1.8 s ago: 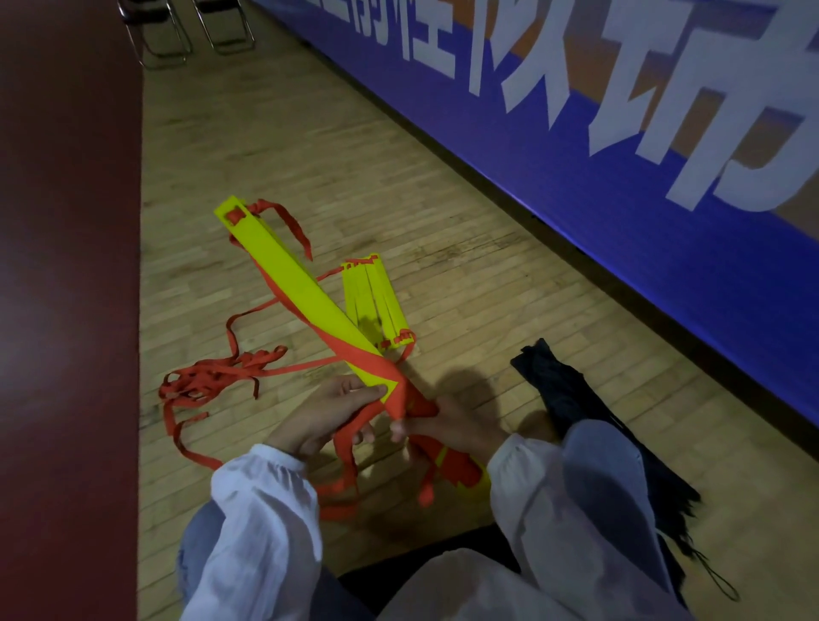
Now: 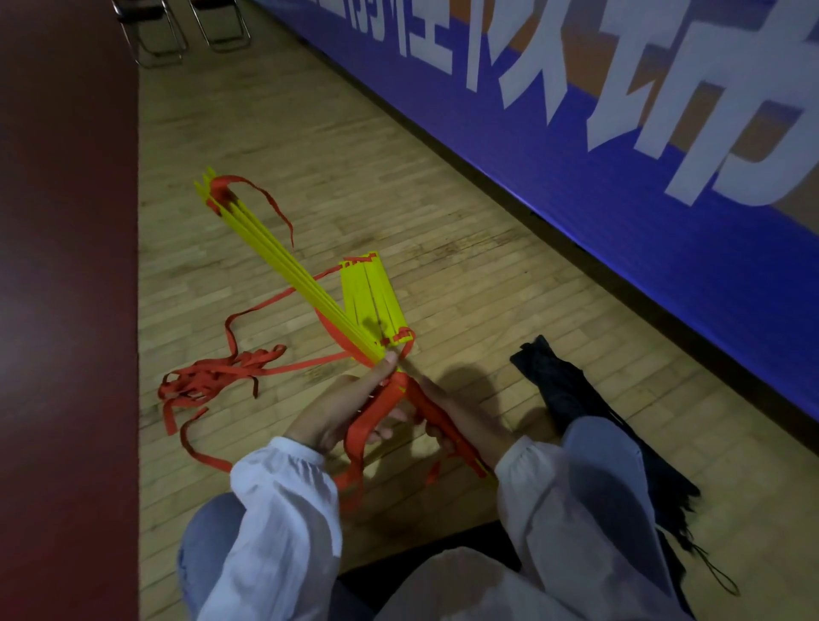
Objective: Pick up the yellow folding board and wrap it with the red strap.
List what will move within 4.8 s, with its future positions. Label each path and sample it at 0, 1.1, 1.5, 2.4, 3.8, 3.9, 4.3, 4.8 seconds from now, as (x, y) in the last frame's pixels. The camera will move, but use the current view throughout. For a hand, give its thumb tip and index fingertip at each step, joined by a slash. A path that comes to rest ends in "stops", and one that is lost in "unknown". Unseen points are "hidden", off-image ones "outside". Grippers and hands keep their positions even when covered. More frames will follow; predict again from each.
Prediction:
yellow slat bundle with red strap: (358, 339) (367, 360) (367, 357) (368, 367) (373, 368) (370, 355) (361, 341) (353, 356)
left hand: (399, 354)/(407, 395) (403, 389)/(399, 405) (396, 363)/(405, 394) (400, 375)/(400, 390) (401, 395)/(406, 409) (401, 380)/(404, 399) (389, 367)/(397, 381) (380, 346)/(392, 386)
right hand: (423, 375)/(415, 423) (416, 417)/(419, 422) (410, 414)/(414, 412) (414, 383)/(411, 434) (411, 428)/(426, 424) (407, 421)/(416, 419) (401, 406)/(408, 414) (389, 406)/(404, 421)

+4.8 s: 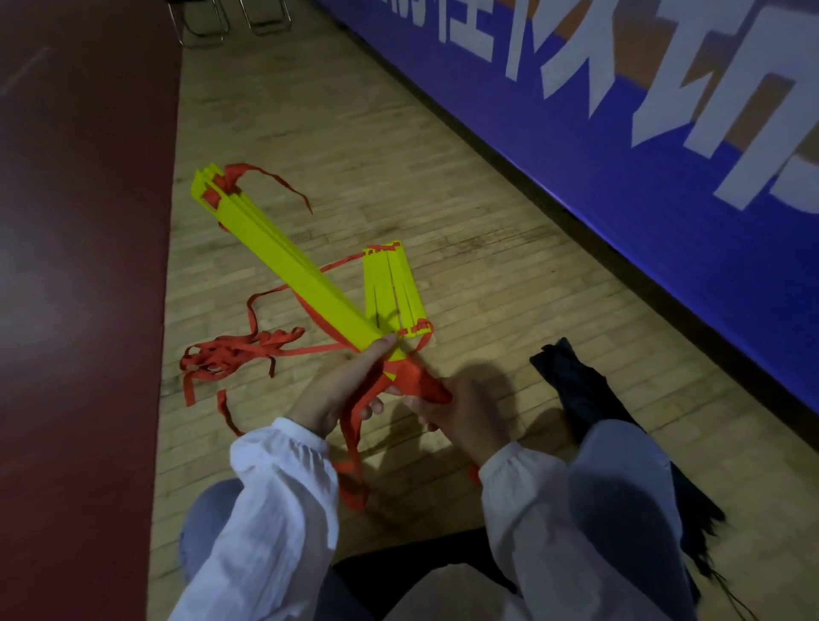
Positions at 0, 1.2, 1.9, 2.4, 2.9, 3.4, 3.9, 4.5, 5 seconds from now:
yellow slat bundle with red strap: (369, 341) (373, 367) (377, 360) (380, 356) (382, 364) (385, 372) (392, 363) stops
left hand: (397, 333)/(407, 375) (397, 366)/(405, 397) (393, 376)/(383, 408) (399, 381)/(405, 406) (398, 350)/(400, 378) (404, 365)/(401, 392) (400, 380)/(410, 402) (406, 364)/(409, 392) (401, 380)/(406, 406)
right hand: (402, 396)/(416, 412) (420, 385)/(433, 418) (412, 410)/(420, 408) (415, 426)/(420, 426) (408, 416)/(419, 411) (424, 382)/(410, 435) (435, 387)/(438, 425) (423, 392)/(431, 402) (420, 421)/(424, 425)

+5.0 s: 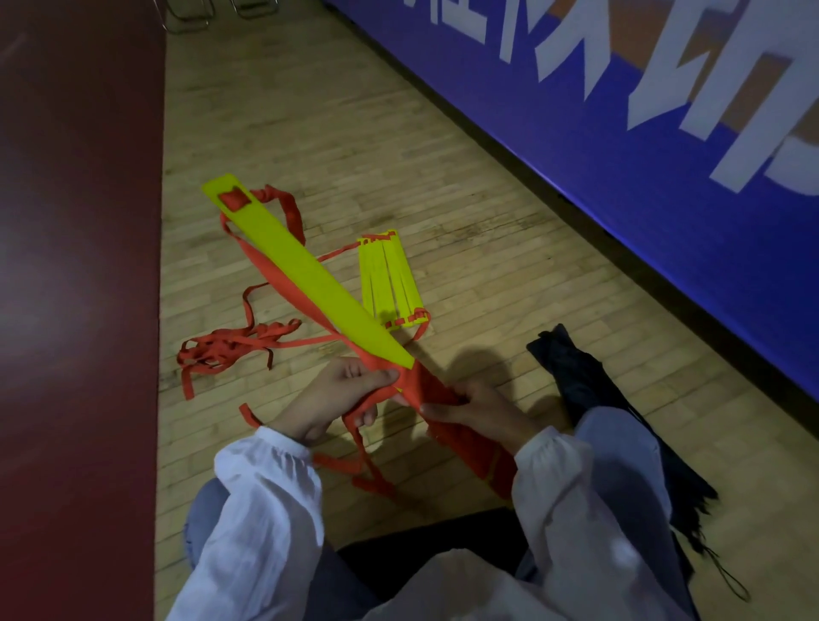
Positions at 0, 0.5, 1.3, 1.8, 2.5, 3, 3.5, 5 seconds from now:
yellow slat bundle with red strap: (390, 353) (396, 359) (387, 364) (396, 360) (385, 374) (397, 374) stops
left hand: (398, 370)/(404, 395) (394, 365)/(399, 401) (396, 357)/(394, 390) (401, 358)/(409, 401) (396, 372)/(403, 395) (402, 381)/(408, 407) (389, 367)/(394, 398) (394, 396)/(404, 407)
right hand: (417, 410)/(422, 414) (418, 410)/(431, 404) (415, 403)/(421, 411) (437, 381)/(431, 409) (420, 397)/(429, 390) (426, 407)/(431, 403) (427, 401)/(434, 389) (425, 394)/(430, 396)

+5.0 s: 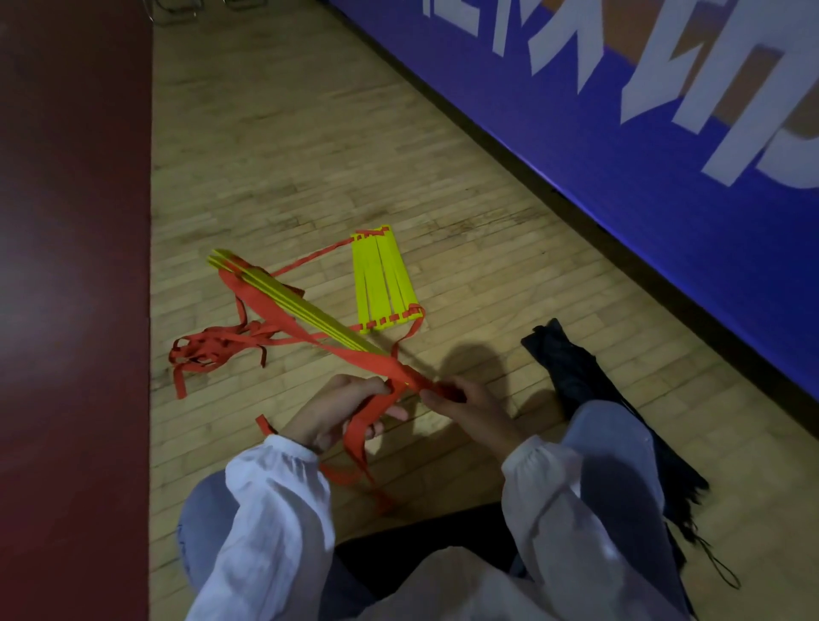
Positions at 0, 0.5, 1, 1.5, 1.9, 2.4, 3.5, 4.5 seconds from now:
yellow slat bundle with red strap: (394, 370) (395, 370) (397, 369) (410, 364) (403, 369) (394, 377) (402, 368) (411, 373)
left hand: (388, 392)/(399, 404) (395, 370)/(402, 397) (386, 370)/(399, 397) (387, 368)/(400, 407) (402, 362)/(393, 402) (393, 365)/(389, 403) (402, 363)/(399, 395) (404, 377)/(396, 406)
right hand: (419, 391)/(425, 392) (405, 404)/(427, 386) (420, 393)/(423, 386) (425, 398)/(437, 383) (418, 406)/(437, 385) (414, 390)/(426, 392) (418, 388)/(433, 383) (426, 418)/(430, 419)

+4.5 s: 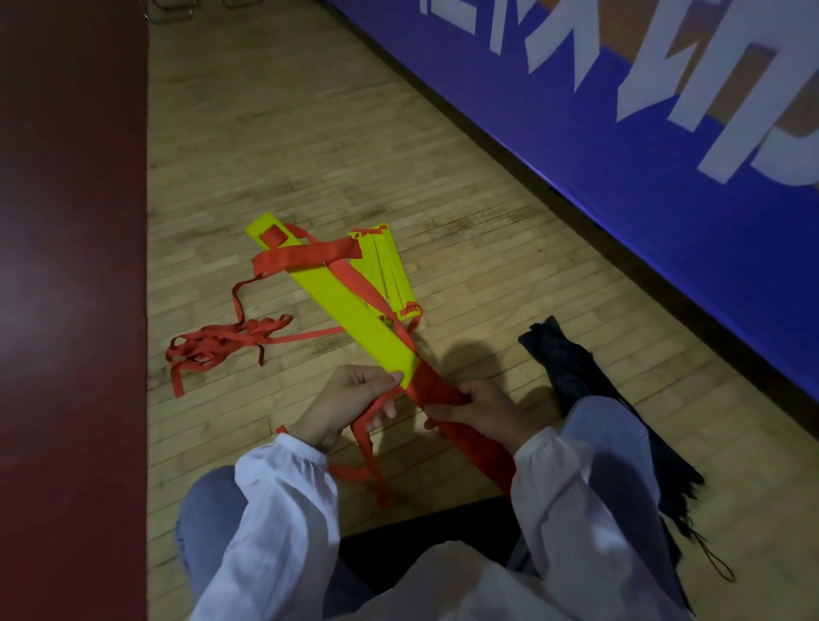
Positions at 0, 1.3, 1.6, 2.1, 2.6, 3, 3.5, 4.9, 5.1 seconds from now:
left hand: (403, 372)/(394, 401) (381, 338)/(404, 384) (389, 380)/(404, 395) (400, 348)/(408, 373) (384, 361)/(394, 384) (390, 362)/(400, 386) (390, 354)/(398, 379) (397, 363)/(396, 404) (386, 357)/(392, 393)
right hand: (424, 413)/(428, 414) (430, 371)/(422, 411) (443, 363)/(434, 397) (421, 368)/(433, 385) (421, 392)/(428, 379) (426, 394)/(433, 387) (424, 388)/(443, 376) (417, 379)/(416, 402) (418, 387)/(419, 392)

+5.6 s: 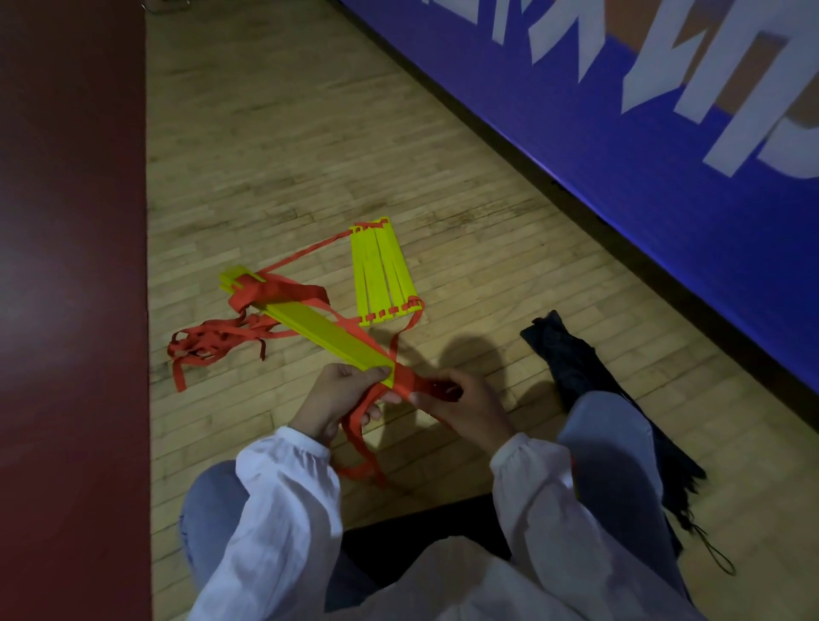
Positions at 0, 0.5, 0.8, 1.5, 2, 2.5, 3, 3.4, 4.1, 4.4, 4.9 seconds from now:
yellow slat bundle with red strap: (399, 379) (408, 372) (410, 370) (406, 375) (409, 371) (405, 367) (403, 372) (406, 369) (418, 359) (412, 361) (406, 372)
left hand: (389, 369)/(394, 392) (398, 364)/(404, 398) (396, 351)/(403, 394) (397, 346)/(403, 384) (405, 347)/(410, 387) (394, 355)/(402, 384) (383, 364)/(396, 387) (389, 367)/(401, 387) (394, 352)/(406, 385) (400, 345)/(402, 384) (394, 353)/(400, 390)
right hand: (409, 395)/(420, 382) (419, 391)/(427, 388) (421, 388)/(433, 373) (413, 394)/(434, 386) (424, 365)/(419, 395) (414, 370)/(427, 379) (415, 386)/(422, 378) (420, 386)/(426, 376) (428, 380)/(445, 372) (421, 383)/(442, 373) (422, 397)/(437, 382)

